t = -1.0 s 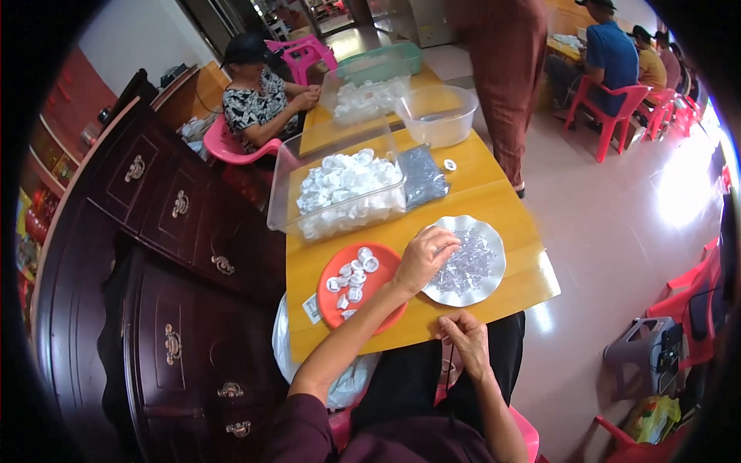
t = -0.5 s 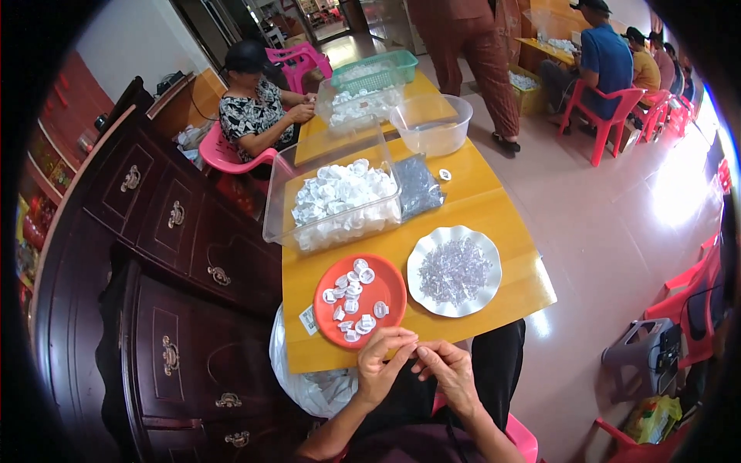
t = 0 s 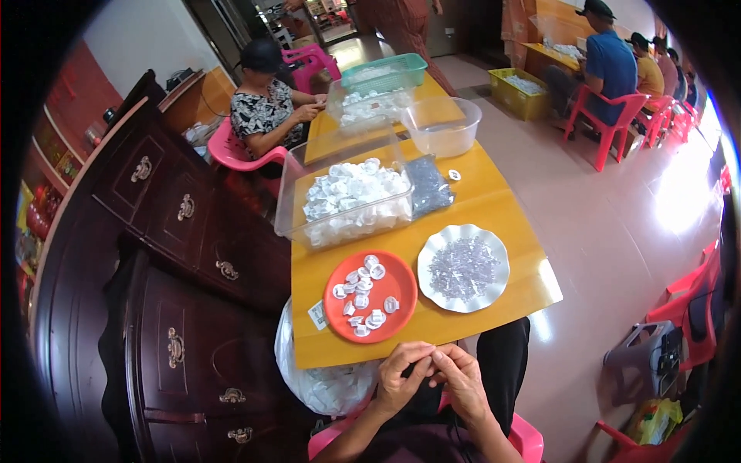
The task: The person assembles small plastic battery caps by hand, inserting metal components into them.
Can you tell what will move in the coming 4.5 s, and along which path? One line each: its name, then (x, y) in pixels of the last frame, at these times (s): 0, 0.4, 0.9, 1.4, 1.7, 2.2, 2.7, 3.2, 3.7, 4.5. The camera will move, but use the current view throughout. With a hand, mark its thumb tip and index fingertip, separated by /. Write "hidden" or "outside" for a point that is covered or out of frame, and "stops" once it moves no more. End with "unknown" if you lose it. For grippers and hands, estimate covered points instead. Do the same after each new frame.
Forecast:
white plastic battery cap: (391, 304) (391, 304) (391, 304) (391, 304) (391, 304) (391, 304) (391, 304) (391, 304) (402, 333) (410, 345)
small metal pin: hidden hidden hidden (426, 366) (416, 349) (420, 351) (417, 352) (426, 346) (419, 344) (422, 351)
left hand: (428, 358)/(428, 349) (424, 365)/(428, 352) (421, 367)/(420, 362) (420, 367)/(419, 362) (404, 349)/(410, 347) (409, 360)/(410, 348) (408, 353)/(408, 350) (395, 312)/(386, 295) (400, 348)/(399, 317) (407, 362)/(403, 332)
right hand: (437, 354)/(428, 357) (432, 359)/(427, 359) (422, 376)/(428, 370) (429, 373)/(433, 369) (426, 350)/(425, 350) (427, 354)/(426, 347) (422, 357)/(424, 353) (431, 350)/(432, 349) (428, 348)/(430, 343) (425, 357)/(428, 353)

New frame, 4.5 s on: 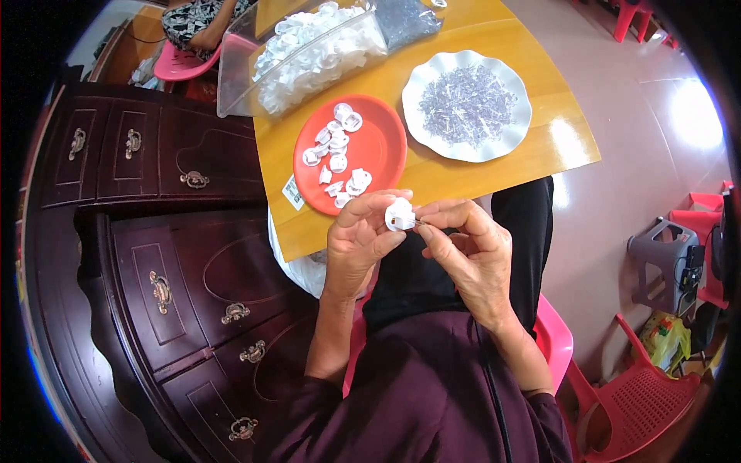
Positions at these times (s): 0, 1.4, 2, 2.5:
white plastic battery cap: (399, 215) (424, 211) (417, 212) (330, 61)
left hand: (401, 239)/(388, 197) (418, 240)/(417, 206) (414, 233)/(416, 205) (335, 82)/(330, 51)
right hand: (423, 230)/(427, 224) (442, 218)/(444, 215) (431, 217)/(433, 220) (455, 188)/(451, 168)

